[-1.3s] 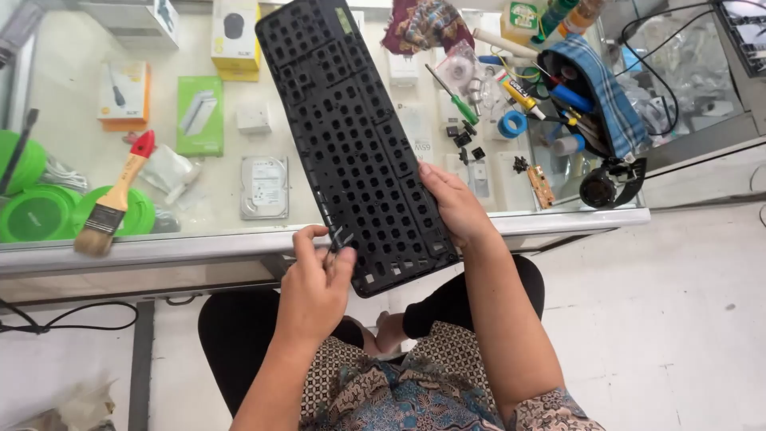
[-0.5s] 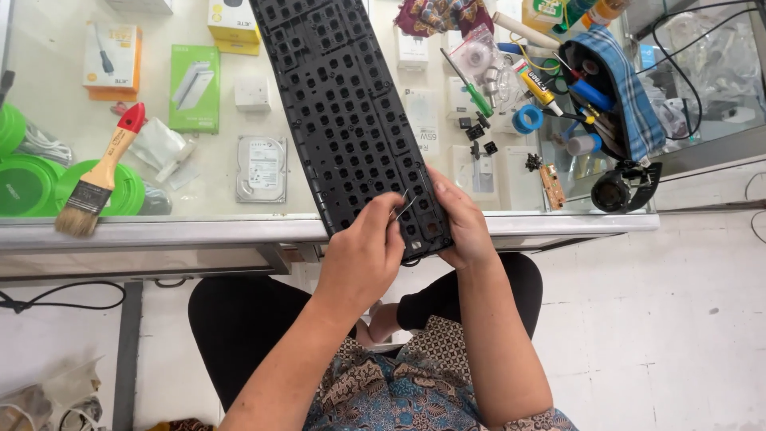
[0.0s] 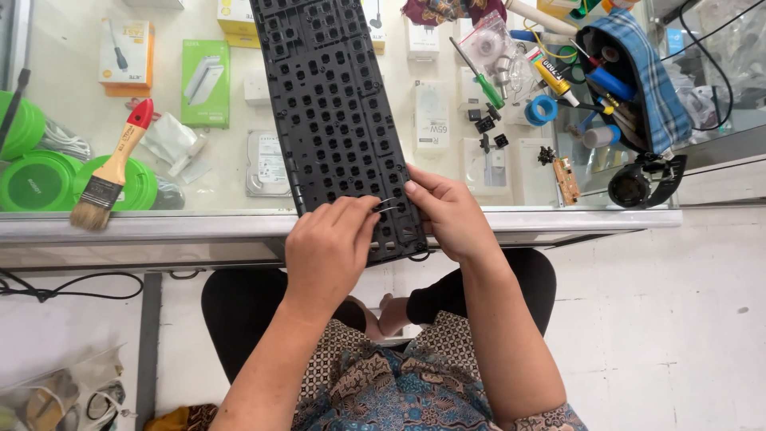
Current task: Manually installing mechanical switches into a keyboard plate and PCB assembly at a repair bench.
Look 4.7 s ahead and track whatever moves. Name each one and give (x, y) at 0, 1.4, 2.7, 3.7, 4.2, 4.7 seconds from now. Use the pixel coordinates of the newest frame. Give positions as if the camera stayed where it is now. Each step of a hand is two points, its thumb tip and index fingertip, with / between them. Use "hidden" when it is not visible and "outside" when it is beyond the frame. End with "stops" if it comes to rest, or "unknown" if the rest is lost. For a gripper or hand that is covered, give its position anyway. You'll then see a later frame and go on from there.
black keyboard frame: (333, 108) (330, 115) (317, 114) (317, 114) (316, 115) (310, 119)
left hand: (377, 212)/(379, 202) (375, 216)/(379, 209) (377, 225)/(387, 219) (374, 223)/(383, 211) (375, 224)/(384, 211) (377, 224)/(388, 218)
right hand: (408, 188)/(401, 168) (404, 188)/(399, 169) (399, 185)/(392, 169) (399, 185)/(389, 172) stops

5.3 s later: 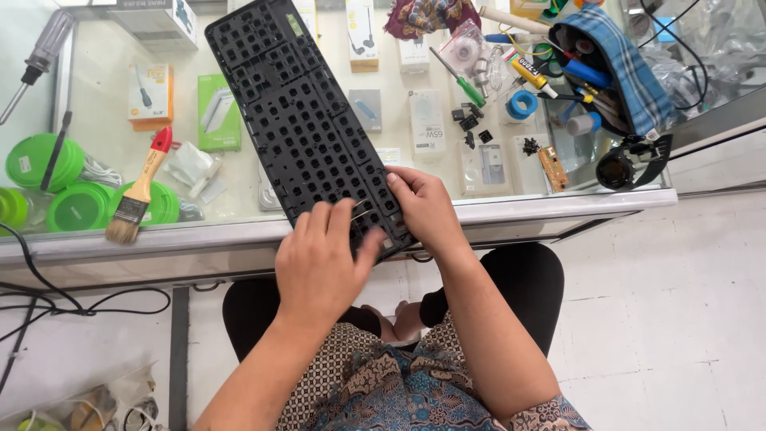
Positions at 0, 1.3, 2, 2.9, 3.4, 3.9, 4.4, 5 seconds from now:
black keyboard frame: (309, 129) (276, 137) (304, 150) (301, 113) stops
curved metal tweezers: (357, 212) (305, 271) (366, 281) (361, 204) (368, 201) stops
left hand: (378, 231)/(350, 204) (320, 267)/(298, 244) (353, 275)/(355, 258) (361, 209)/(359, 199) (367, 205)/(364, 197) stops
right hand: (390, 176)/(378, 167) (426, 148)/(425, 111) (408, 202)/(384, 208) (394, 168)/(379, 154) stops

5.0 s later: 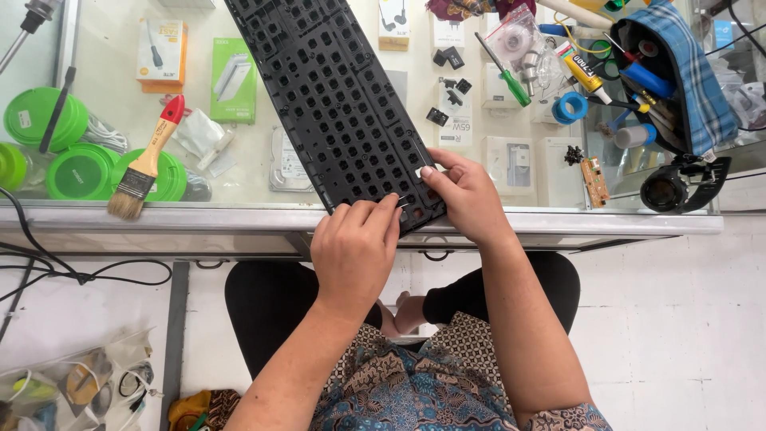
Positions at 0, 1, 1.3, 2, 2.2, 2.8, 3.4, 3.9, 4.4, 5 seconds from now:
black keyboard frame: (333, 99) (333, 91) (334, 92) (335, 90) (335, 89) (338, 88) (341, 86) (340, 87) (341, 85) (334, 89)
curved metal tweezers: (400, 202) (401, 201) (402, 204) (404, 204) (407, 206) hidden hidden hidden hidden (366, 216)
left hand: (395, 209)/(396, 199) (391, 214)/(394, 200) (394, 211)/(397, 199) (393, 214)/(402, 197) (396, 214)/(403, 198) (393, 217)/(404, 202) (392, 213)/(406, 201) (395, 217)/(406, 201) (394, 211)/(404, 205) (361, 225)/(364, 208)
right hand: (423, 168)/(408, 149) (425, 169)/(410, 160) stops

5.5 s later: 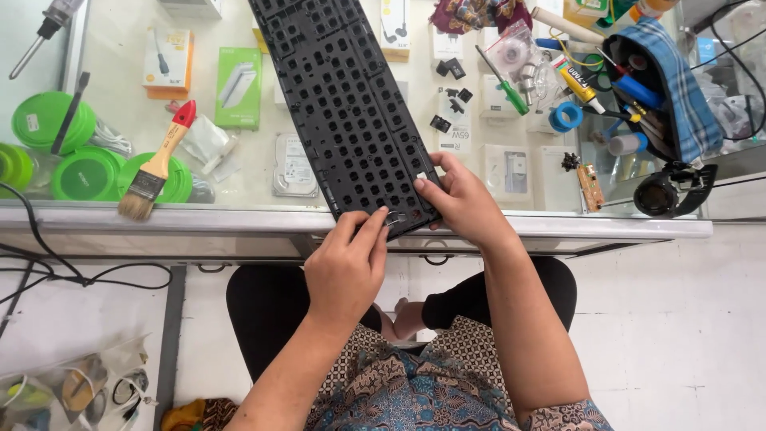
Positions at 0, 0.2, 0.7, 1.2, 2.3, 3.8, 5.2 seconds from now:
curved metal tweezers: (388, 220) (396, 210) (402, 205) (404, 205) (377, 219) (396, 189) (406, 188)
left hand: (383, 228)/(385, 211) (393, 217)/(393, 201) (397, 208)/(399, 197) (395, 209)/(402, 202) (375, 237)/(370, 211) (398, 194)/(394, 184) (402, 194)/(401, 178)
right hand: (418, 183)/(416, 168) (419, 181)/(416, 168) (417, 181)/(415, 167) (419, 181)/(416, 169) (446, 157)/(430, 152) (430, 166)/(423, 159) (431, 168)/(422, 164)

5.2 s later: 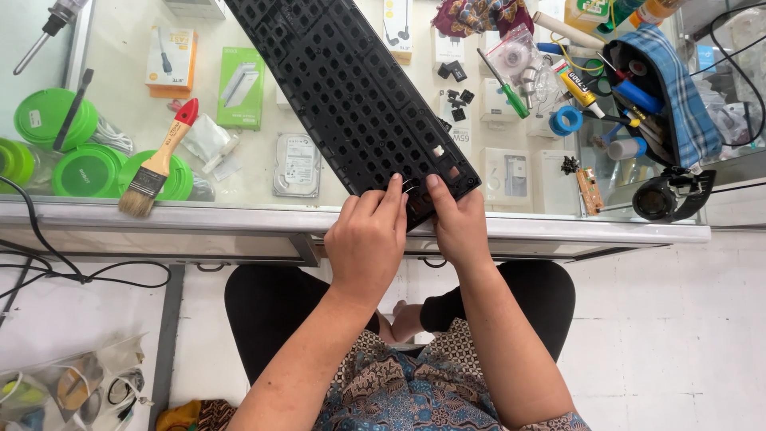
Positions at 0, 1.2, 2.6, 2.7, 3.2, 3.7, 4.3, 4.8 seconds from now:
black keyboard frame: (351, 91) (350, 91) (350, 90) (349, 89) (345, 92) (338, 97) (323, 83) (323, 89)
curved metal tweezers: (406, 189) (410, 188) hidden hidden (396, 186) (365, 203) (374, 194) (370, 197)
left hand: (401, 196)/(401, 179) (401, 196)/(406, 179) (406, 195)/(412, 183) (405, 192)/(409, 181) (390, 191)/(391, 179) (364, 209)/(364, 198) (375, 197)/(373, 190) (372, 200)/(370, 193)
right hand: (430, 170)/(422, 166) (435, 170)/(422, 167) (431, 170)/(424, 162) (434, 166)/(427, 158) (429, 166)/(421, 160) (429, 169)/(426, 168) (422, 159)/(440, 149) (398, 172)/(403, 164)

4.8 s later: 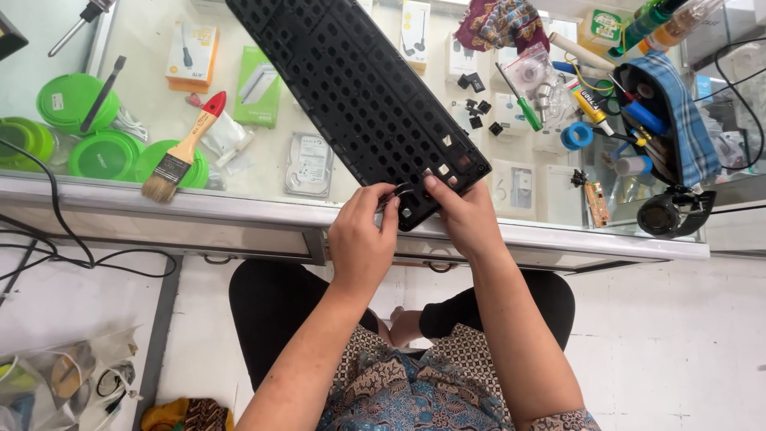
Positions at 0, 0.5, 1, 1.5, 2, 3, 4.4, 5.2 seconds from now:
curved metal tweezers: (393, 194) (400, 186) (403, 186) (408, 185) (398, 191) (378, 203) (365, 196) (365, 198)
left hand: (394, 197)/(392, 190) (400, 191)/(398, 185) (403, 189)/(400, 182) (406, 191)/(406, 183) (408, 190)/(415, 185) (388, 200)/(386, 189) (373, 194)/(372, 183) (374, 195)/(373, 185)
right hand: (422, 171)/(426, 163) (429, 171)/(440, 154) (431, 170)/(442, 150) (430, 168)/(440, 148) (429, 175)/(432, 157) (439, 161)/(437, 148) (415, 187)/(426, 162) (410, 186)/(429, 156)

